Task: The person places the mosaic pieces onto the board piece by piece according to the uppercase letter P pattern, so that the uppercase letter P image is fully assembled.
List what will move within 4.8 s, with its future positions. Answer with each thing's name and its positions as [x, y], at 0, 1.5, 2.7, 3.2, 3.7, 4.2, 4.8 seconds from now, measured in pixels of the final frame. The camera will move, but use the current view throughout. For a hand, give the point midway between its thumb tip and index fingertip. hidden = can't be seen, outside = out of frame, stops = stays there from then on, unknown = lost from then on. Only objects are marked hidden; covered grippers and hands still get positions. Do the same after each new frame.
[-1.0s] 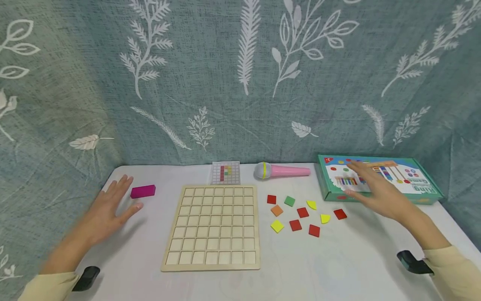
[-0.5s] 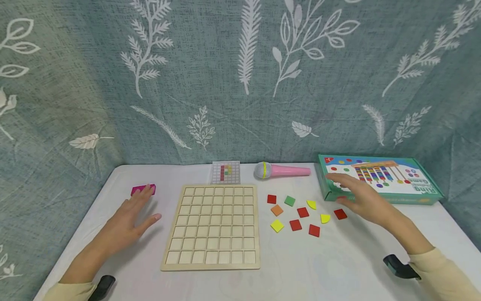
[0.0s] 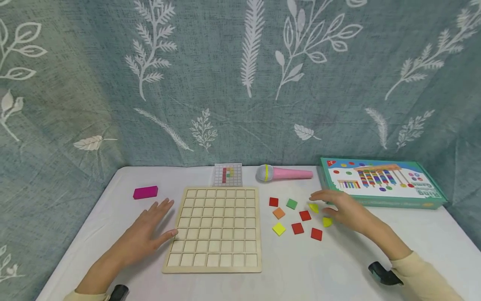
yellow quarter-circle tile: [314, 207] [314, 209] [323, 214] [311, 212] [295, 209] [279, 205] [259, 201]
left hand: [169, 214] [178, 248] [182, 249] [181, 245] [177, 243] unknown
right hand: [305, 205] [300, 209] [306, 212] [297, 207] [282, 204] [267, 201] [247, 196]

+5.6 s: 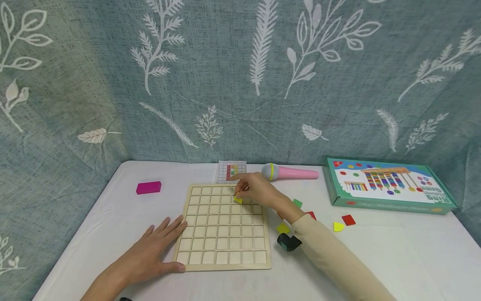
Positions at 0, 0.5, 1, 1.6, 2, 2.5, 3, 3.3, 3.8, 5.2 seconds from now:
orange square tile: [283, 214] [283, 214] [283, 214] [283, 214] [283, 214] [283, 213] [283, 214] [284, 215] [288, 216] [246, 200]
right hand: [223, 187] [221, 190] [221, 192] [245, 195] [266, 207] [270, 211] [270, 211] [272, 212] [274, 213] [230, 195]

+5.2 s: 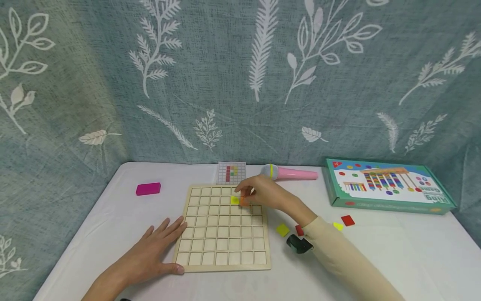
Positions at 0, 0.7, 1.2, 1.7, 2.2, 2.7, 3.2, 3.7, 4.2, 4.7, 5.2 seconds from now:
orange square tile: [245, 201] [224, 200] stops
red square tile: [277, 203] [277, 203] [277, 203] [277, 203] [277, 203] [277, 203] [277, 203] [278, 206] [270, 202] [245, 200] [223, 199]
right hand: [229, 197] [211, 192] [212, 193] [214, 194] [239, 190] [262, 197] [264, 199] [265, 198] [256, 197] [230, 195] [209, 192]

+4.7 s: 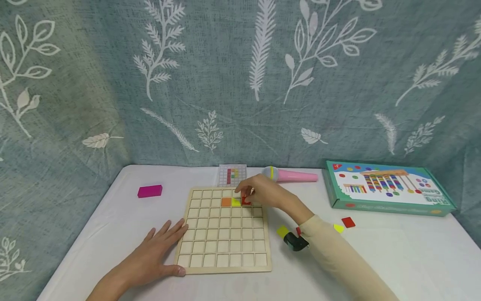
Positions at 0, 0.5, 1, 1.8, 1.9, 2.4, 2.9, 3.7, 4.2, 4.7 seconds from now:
red square tile: [246, 201] [224, 200] [215, 202] stops
right hand: [231, 196] [210, 193] [203, 196] [206, 194] [209, 193] [242, 202] [272, 217] [287, 231] [288, 229] [282, 225]

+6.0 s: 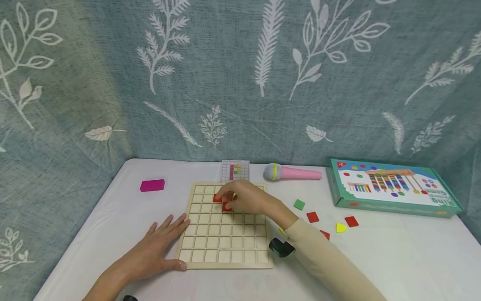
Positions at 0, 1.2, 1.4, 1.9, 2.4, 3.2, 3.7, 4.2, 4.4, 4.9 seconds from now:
red square tile: [227, 207] [217, 208] stops
red square tile: [313, 217] [313, 217] [313, 217] [313, 217] [312, 217] [312, 217] [313, 218] [314, 222] [306, 220] [277, 217]
right hand: [212, 202] [204, 201] [204, 201] [215, 200] [261, 200] [297, 214] [298, 215] [298, 214] [292, 212] [263, 209]

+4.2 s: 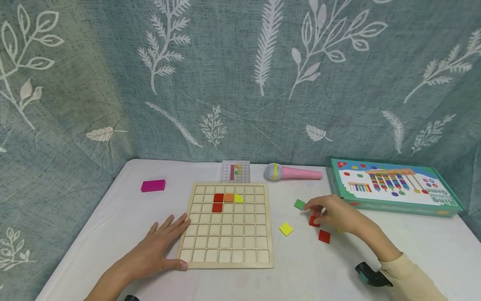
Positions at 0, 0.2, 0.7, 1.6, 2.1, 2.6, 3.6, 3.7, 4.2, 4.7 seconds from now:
red square tile: [314, 222] [306, 219] [277, 216] [226, 217] [215, 217] stops
right hand: [298, 213] [292, 211] [264, 209] [213, 211] [202, 209] [204, 213] [248, 210] [256, 211] [288, 215] [305, 230]

